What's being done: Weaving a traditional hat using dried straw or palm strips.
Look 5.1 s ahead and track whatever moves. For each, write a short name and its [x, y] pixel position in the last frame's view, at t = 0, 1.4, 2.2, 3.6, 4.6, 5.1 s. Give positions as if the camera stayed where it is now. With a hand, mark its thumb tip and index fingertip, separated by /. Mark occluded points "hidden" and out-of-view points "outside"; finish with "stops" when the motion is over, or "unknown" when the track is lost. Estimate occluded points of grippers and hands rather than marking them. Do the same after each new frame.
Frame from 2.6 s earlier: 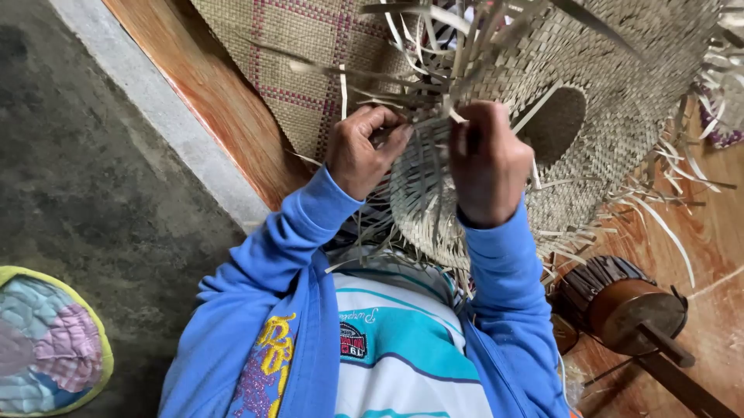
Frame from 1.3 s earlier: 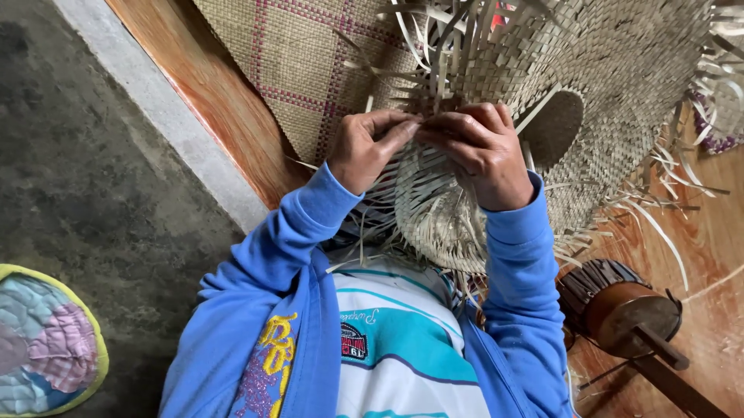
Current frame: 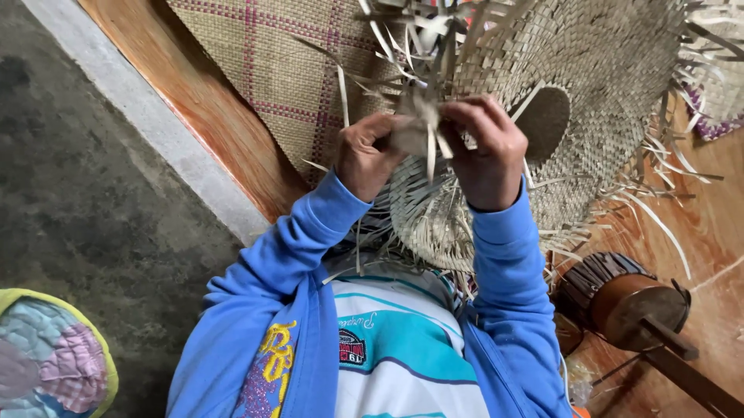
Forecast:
partly woven straw hat: [539, 123] [532, 130] [521, 142] stops
left hand: [427, 138]/[423, 129] [428, 126]/[415, 128] [370, 139]/[363, 141] [394, 122]/[390, 122] [395, 157]/[406, 154] [388, 115]/[387, 111]
right hand: [439, 111]/[439, 108] [412, 167]/[402, 160] [390, 184]/[386, 176] [397, 177]/[415, 167] [398, 181]/[404, 175] [400, 180]/[388, 167]

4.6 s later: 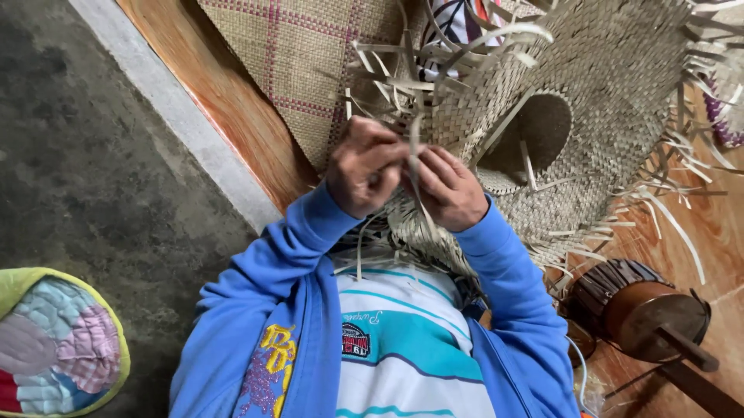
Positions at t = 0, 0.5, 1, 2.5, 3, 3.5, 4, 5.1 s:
partly woven straw hat: [529, 139] [527, 138] [520, 136] [533, 131] [530, 132] [533, 132] [542, 151] [550, 163]
left hand: [401, 155]/[412, 153] [394, 115]/[393, 110] [420, 125]/[404, 110] [423, 132]/[427, 119] [415, 127]/[414, 123] [422, 126]/[420, 107] [403, 121]/[402, 103] [401, 147]/[411, 118]
right hand: [403, 180]/[410, 173] [406, 179]/[394, 166] [402, 206]/[392, 180] [433, 132]/[433, 113] [424, 136]/[432, 106] [421, 140]/[413, 100] [436, 157]/[442, 135] [445, 165]/[449, 146]

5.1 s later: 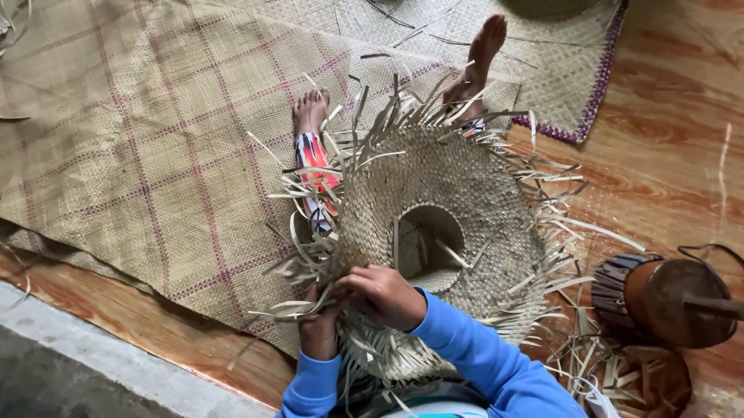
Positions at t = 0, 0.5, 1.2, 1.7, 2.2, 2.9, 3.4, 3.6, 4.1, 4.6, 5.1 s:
partly woven straw hat: [428, 245] [433, 245] [417, 240] [411, 245] [413, 247] [425, 245] [433, 251] stops
left hand: [343, 305]/[336, 282] [339, 298]/[334, 285] [349, 295]/[340, 286] [338, 295]/[343, 285] [359, 280]/[347, 273] [321, 278]/[317, 268] [329, 283]/[326, 275] [332, 285]/[329, 281] [334, 274]/[337, 273] [324, 273]/[329, 269] [320, 273]/[325, 264]
right hand: [347, 302]/[338, 291] [353, 297]/[340, 276] [339, 293]/[325, 288] [348, 272]/[347, 265] [340, 294]/[334, 275] [336, 287]/[338, 277] [341, 265]/[344, 253] [336, 267]/[338, 255] [339, 282]/[343, 267] [343, 288]/[335, 262] [346, 276]/[351, 268]

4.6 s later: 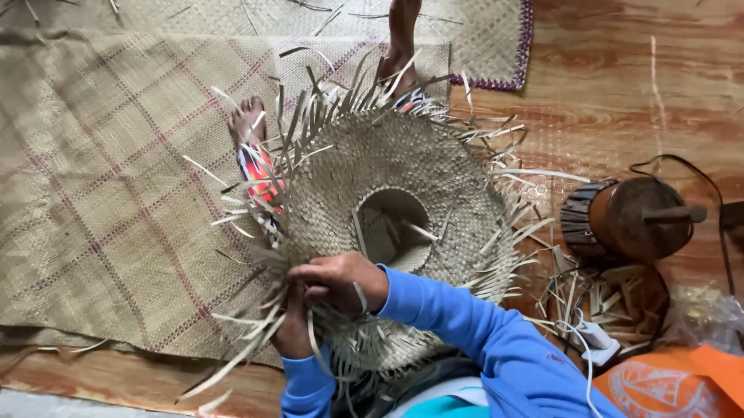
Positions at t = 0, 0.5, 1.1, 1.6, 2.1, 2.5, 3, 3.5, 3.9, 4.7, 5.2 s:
partly woven straw hat: [393, 230] [396, 232] [395, 231] [391, 231] [382, 231] [368, 239] [367, 239] [384, 230] [381, 232] [370, 238] [362, 244]
left hand: [294, 285]/[300, 278] [294, 284]/[298, 273] [303, 290]/[302, 279] [296, 276]/[298, 268] [310, 281]/[301, 272] [312, 267]/[308, 270] [304, 274]/[304, 268] [311, 273]/[307, 270] [302, 269]/[293, 268] [304, 273]/[308, 269] [310, 263]/[287, 265]
right hand: [309, 299]/[293, 276] [308, 286]/[310, 278] [307, 275]/[308, 259] [305, 288]/[308, 283] [318, 281]/[308, 269] [307, 288]/[302, 272] [316, 273]/[310, 271] [307, 280]/[306, 264] [301, 287]/[291, 270] [313, 257]/[312, 248] [304, 285]/[286, 266]

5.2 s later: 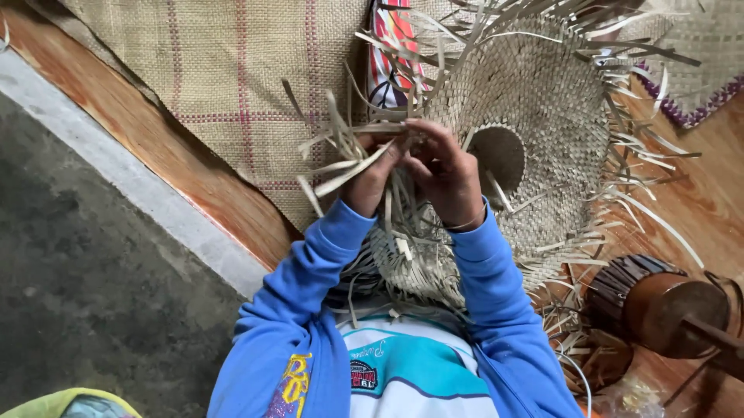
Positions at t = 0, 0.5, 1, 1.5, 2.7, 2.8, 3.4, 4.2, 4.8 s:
left hand: [419, 139]/[393, 123] [410, 139]/[413, 132] [407, 146]/[417, 132] [410, 155]/[403, 138] [412, 130]/[402, 125] [414, 128]/[408, 124] [410, 128]/[408, 120] [416, 139]/[410, 137] [412, 123]/[402, 120]
right hand: [401, 156]/[408, 125] [417, 147]/[431, 142] [429, 137]/[424, 128] [460, 122]/[443, 129] [406, 156]/[419, 128] [405, 157]/[412, 125] [400, 158]/[417, 107] [402, 153]/[403, 121] [413, 157]/[405, 144]

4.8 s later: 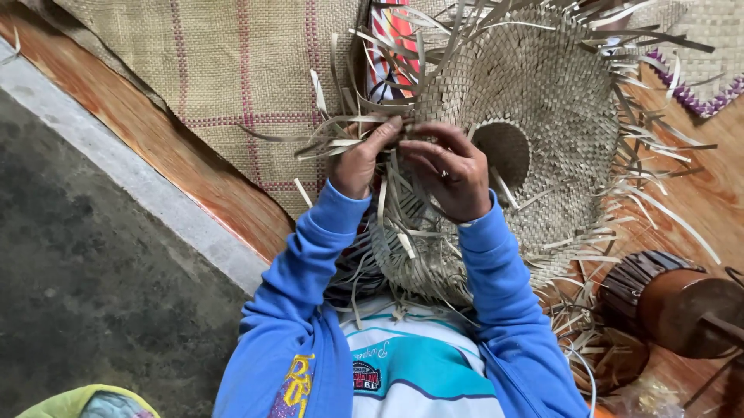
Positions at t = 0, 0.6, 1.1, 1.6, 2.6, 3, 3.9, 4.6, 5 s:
partly woven straw hat: [498, 161] [497, 160] [491, 163] [480, 170] [481, 171] [474, 167] [481, 166] [487, 174] [486, 172]
left hand: [408, 120]/[400, 118] [362, 105]/[364, 107] [199, 186]/[134, 212] [386, 127]/[392, 119] [386, 118]/[384, 125] [380, 136]/[380, 126] [399, 135]/[389, 139] [382, 128]/[393, 132] [401, 120]/[399, 126]
right hand: [410, 154]/[401, 142] [443, 143]/[438, 139] [486, 409]/outside outside outside outside [437, 112]/[429, 116] [407, 121]/[399, 122] [413, 112]/[411, 107]

